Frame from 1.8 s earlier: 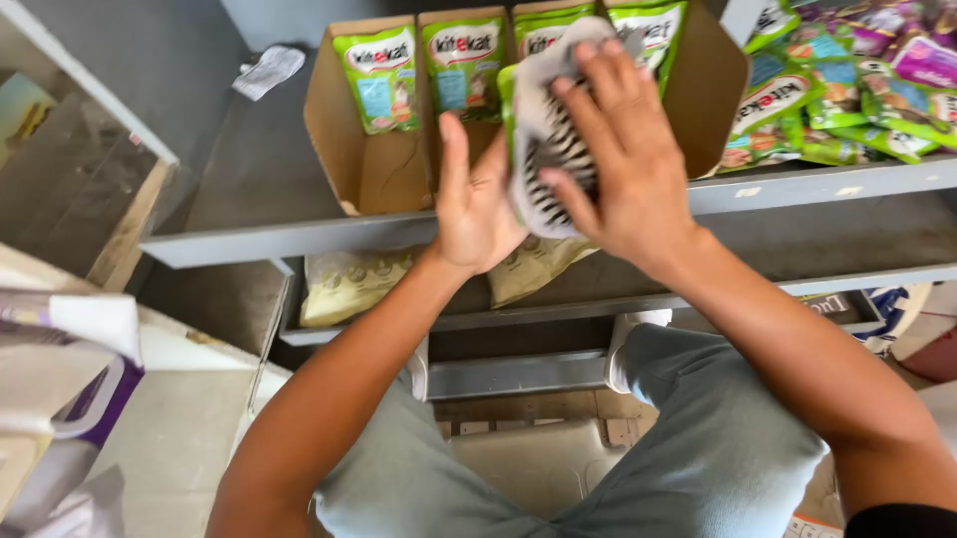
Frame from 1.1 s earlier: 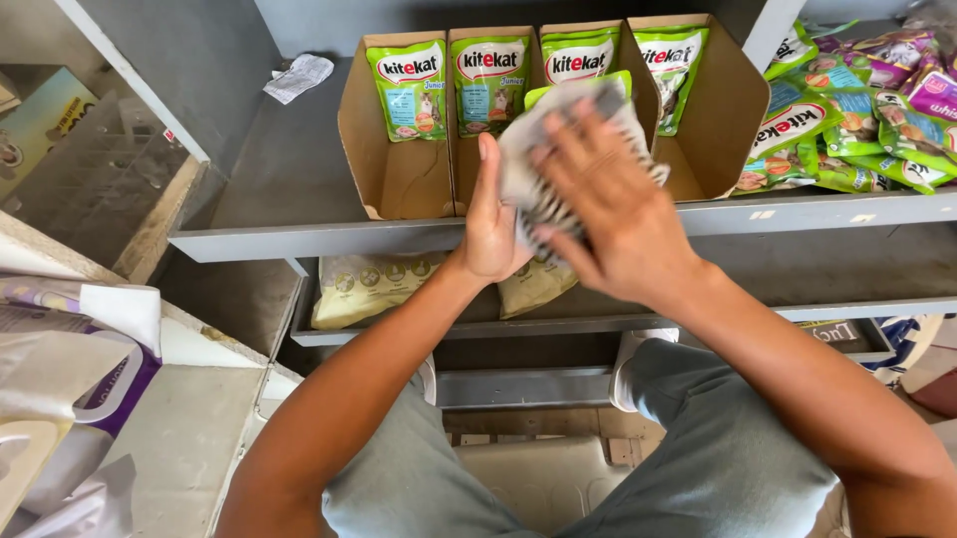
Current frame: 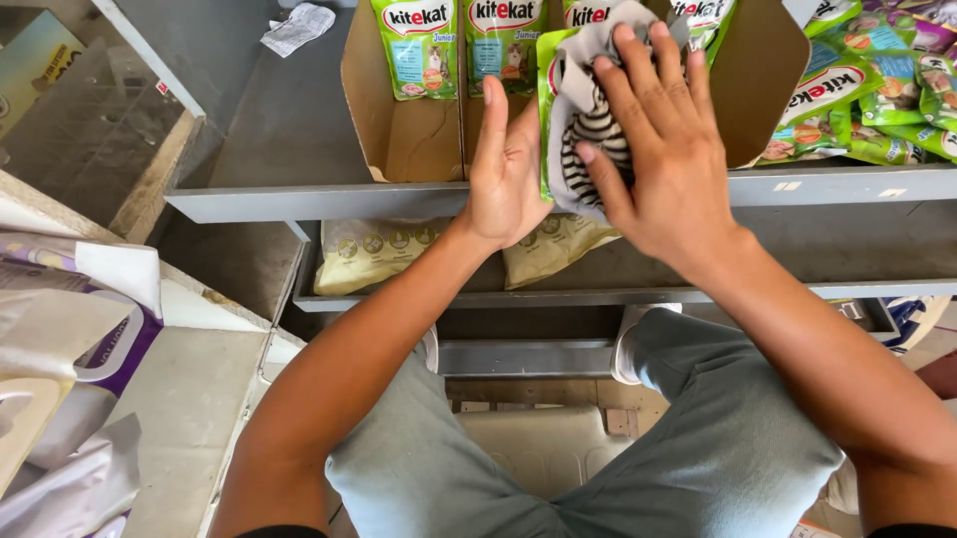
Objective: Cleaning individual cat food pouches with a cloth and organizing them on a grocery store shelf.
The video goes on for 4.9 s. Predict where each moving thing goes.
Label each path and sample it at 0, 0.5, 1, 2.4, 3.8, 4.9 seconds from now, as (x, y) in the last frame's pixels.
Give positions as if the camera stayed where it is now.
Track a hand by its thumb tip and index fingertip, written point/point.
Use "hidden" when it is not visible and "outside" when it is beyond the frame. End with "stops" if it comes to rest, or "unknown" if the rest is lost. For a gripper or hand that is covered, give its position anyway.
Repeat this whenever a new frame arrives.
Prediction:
green Kitekat cat food pouch: (591, 112) (587, 109) (594, 108) (586, 101) (565, 96) (560, 85)
black-and-white striped cloth: (606, 123) (580, 135) (581, 139) (595, 129) (586, 137) (565, 173)
left hand: (480, 87)/(591, 68) (478, 93)/(576, 66) (495, 99)/(576, 68) (487, 87)/(591, 72) (506, 79)/(577, 65) (512, 78)/(574, 72)
right hand: (585, 147)/(600, 67) (548, 200)/(538, 126) (563, 159)/(582, 71) (579, 153)/(592, 73) (565, 192)/(559, 127) (553, 234)/(531, 174)

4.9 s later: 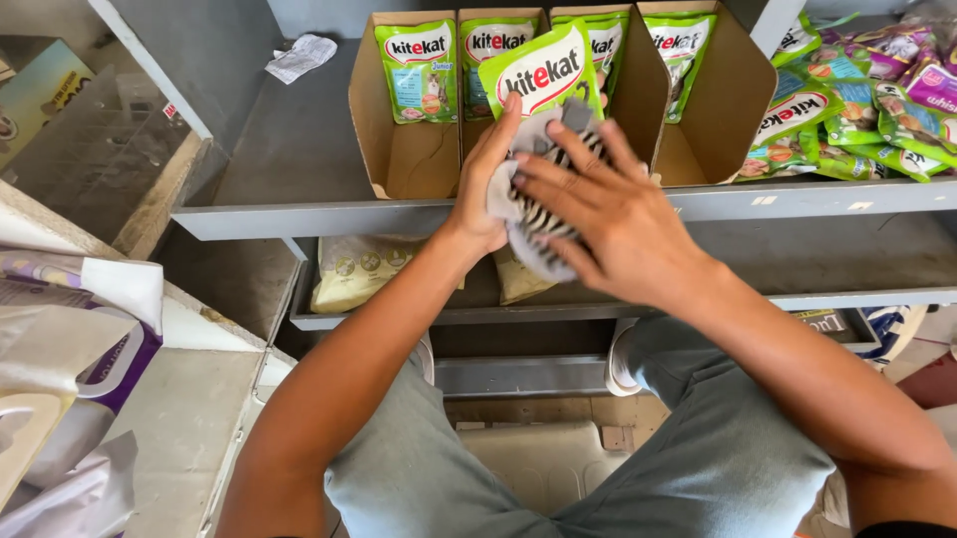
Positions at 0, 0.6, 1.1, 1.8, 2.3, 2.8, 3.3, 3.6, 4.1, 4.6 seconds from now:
green Kitekat cat food pouch: (550, 108) (532, 90) (548, 82) (539, 85) (549, 77) (542, 79) (546, 92) (572, 102) (567, 107) (554, 101)
black-and-white striped cloth: (556, 188) (559, 184) (573, 183) (568, 183) (591, 170) (599, 156) (612, 152) (568, 165) (598, 146) (571, 179)
left hand: (505, 101)/(564, 96) (476, 82)/(559, 71) (491, 66)/(572, 54) (481, 95)/(549, 92) (484, 65)/(570, 47) (479, 62)/(570, 44) (489, 68)/(572, 53) (511, 78)/(597, 64) (496, 83)/(578, 71) (488, 73)/(573, 58)
right hand: (546, 247)/(524, 189) (549, 252)/(523, 201) (559, 221)/(558, 150) (557, 232)/(551, 169) (578, 213)/(581, 140) (580, 217)/(573, 149) (599, 182)/(601, 118) (570, 209)/(574, 137) (588, 194)/(579, 131) (555, 242)/(533, 184)

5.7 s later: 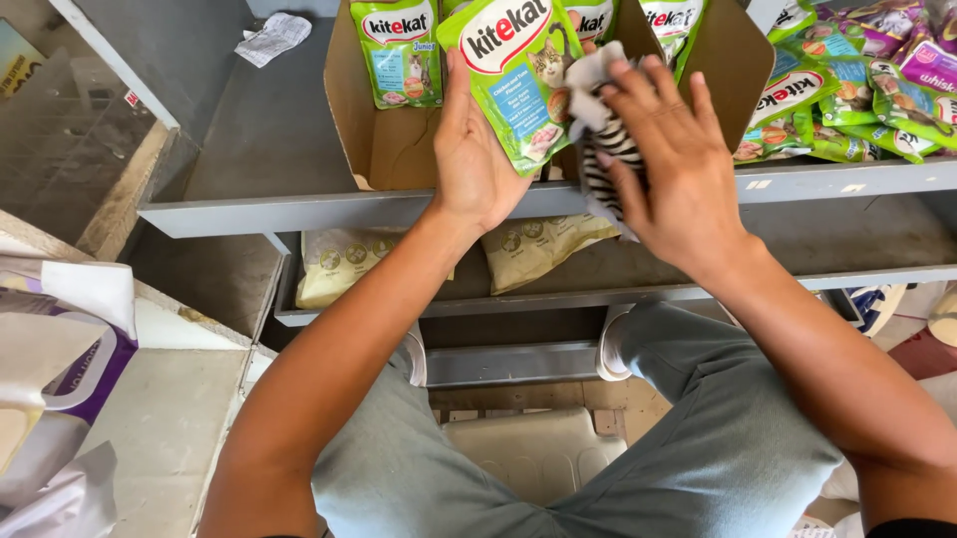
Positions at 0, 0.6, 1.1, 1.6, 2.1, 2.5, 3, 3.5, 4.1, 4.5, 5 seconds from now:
green Kitekat cat food pouch: (520, 75) (619, 118) (638, 115) (635, 115) (638, 127) (645, 130) (644, 129) (634, 125) (554, 96) (603, 88) (586, 55)
black-and-white striped cloth: (613, 142) (618, 133) (621, 142) (617, 153) (636, 138) (623, 138) (632, 151) (624, 155) (595, 176) (592, 145) (600, 152)
left hand: (447, 56)/(532, 33) (532, 87)/(623, 73) (522, 82)/(646, 78) (519, 91)/(637, 88) (521, 87)/(649, 79) (526, 90)/(643, 72) (533, 98)/(647, 89) (523, 95)/(638, 85) (490, 63)/(581, 52) (530, 96)/(592, 69) (506, 81)/(595, 52)
right hand: (606, 170)/(606, 100) (587, 183)/(596, 104) (587, 210)/(587, 139) (587, 203)/(600, 129) (614, 168)/(640, 89) (602, 209)/(601, 134) (597, 210)/(609, 132) (602, 198)/(611, 117) (582, 245)/(555, 182) (584, 197)/(560, 137) (558, 181)/(625, 52)

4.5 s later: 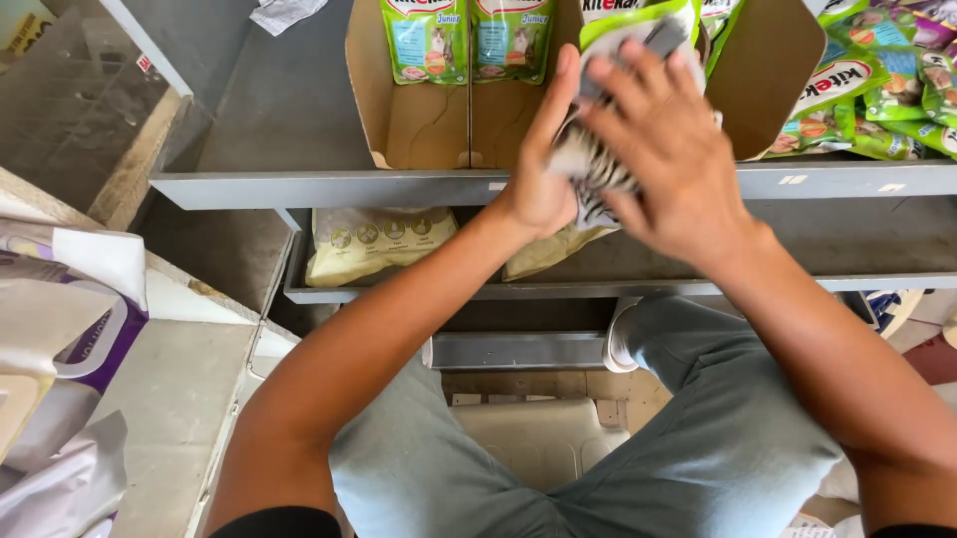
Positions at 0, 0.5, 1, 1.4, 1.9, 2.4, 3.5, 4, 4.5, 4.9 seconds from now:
green Kitekat cat food pouch: (636, 67) (622, 30) (642, 83) (630, 82) (624, 84) (636, 85) (635, 100) (639, 89) (624, 69) (613, 71)
black-and-white striped cloth: (621, 127) (632, 133) (728, 140) (621, 123) (613, 134) (638, 120) (667, 111) (626, 136) (625, 140) (631, 133)
left hand: (558, 73)/(625, 47) (536, 54)/(630, 27) (591, 56)/(634, 37) (543, 57)/(627, 47) (524, 64)/(631, 61) (528, 65)/(639, 53) (519, 59)/(642, 35) (521, 64)/(635, 72) (515, 48)/(633, 44) (556, 56)/(626, 50)
right hand: (607, 182)/(588, 117) (585, 163)/(667, 26) (757, 78)/(744, 91) (581, 171)/(614, 68) (583, 166)/(598, 78) (597, 159)/(617, 67) (619, 150)/(643, 64) (606, 161)/(620, 70) (598, 173)/(613, 87) (601, 170)/(611, 88)

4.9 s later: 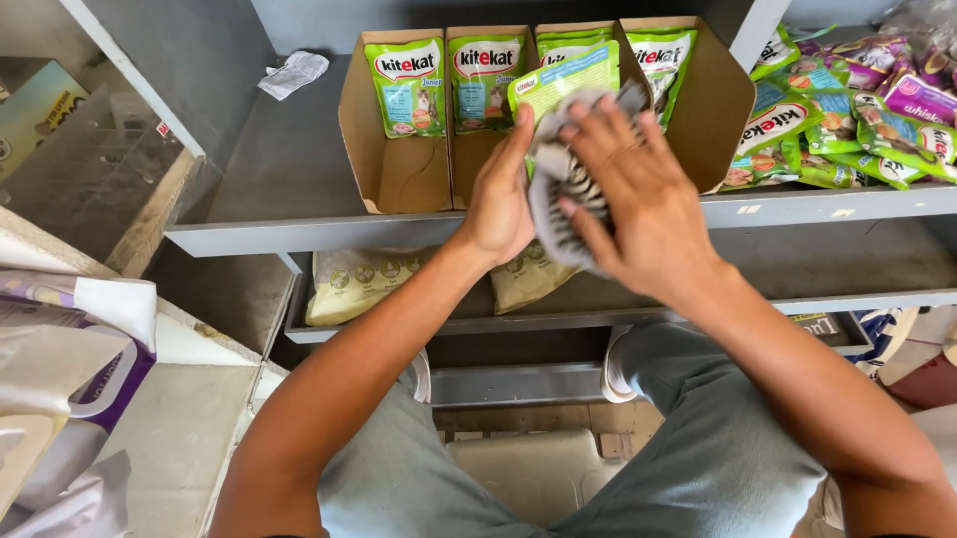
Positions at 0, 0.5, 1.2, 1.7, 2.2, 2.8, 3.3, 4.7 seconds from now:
green Kitekat cat food pouch: (571, 123) (581, 136) (566, 114) (567, 127) (571, 127) (553, 116) (560, 121) (529, 106)
black-and-white striped cloth: (589, 176) (578, 186) (580, 181) (588, 180) (573, 192) (559, 212) (586, 172) (557, 217)
left hand: (519, 112)/(583, 104) (496, 112)/(592, 108) (512, 104)/(577, 88) (517, 110)/(577, 96) (525, 113)/(585, 110) (509, 98)/(577, 92) (505, 96)/(584, 94) (484, 86)/(560, 75)
right hand: (566, 209)/(568, 138) (565, 218)/(566, 142) (563, 225)/(563, 152) (569, 218)/(567, 145) (560, 236)/(544, 169) (560, 243)/(544, 174) (571, 222)/(560, 152) (551, 261)/(528, 194)

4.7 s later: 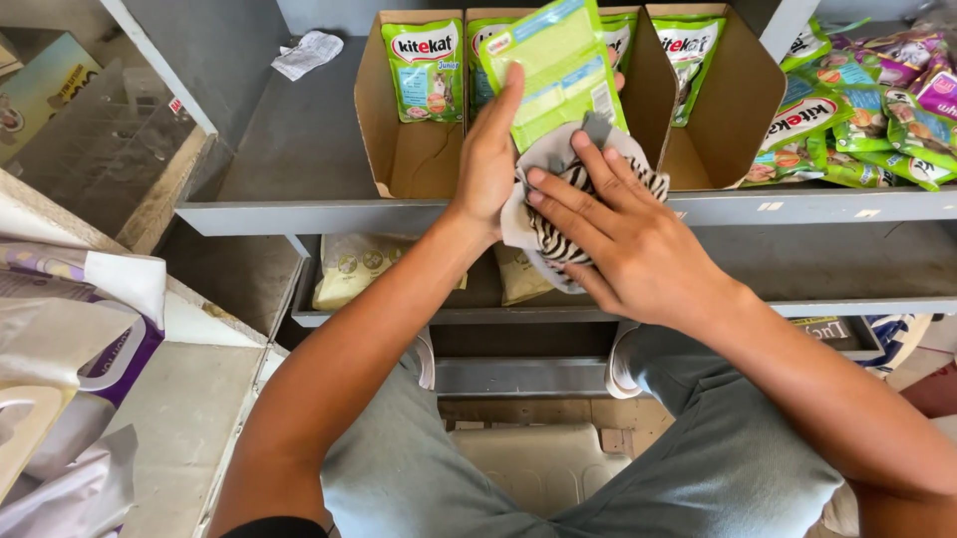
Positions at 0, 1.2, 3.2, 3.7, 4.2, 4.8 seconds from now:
green Kitekat cat food pouch: (553, 87) (588, 108) hidden hidden outside (713, 36)
black-and-white striped cloth: (577, 203) (584, 169) (657, 210) (635, 221) (706, 212) (715, 204)
left hand: (508, 64)/(587, 54) (491, 82)/(604, 78) unknown
right hand: (569, 250)/(548, 179) (587, 220)/(564, 146) (637, 214)/(640, 169) (618, 261)/(612, 192) (649, 247)/(668, 154) (664, 241)/(679, 164)

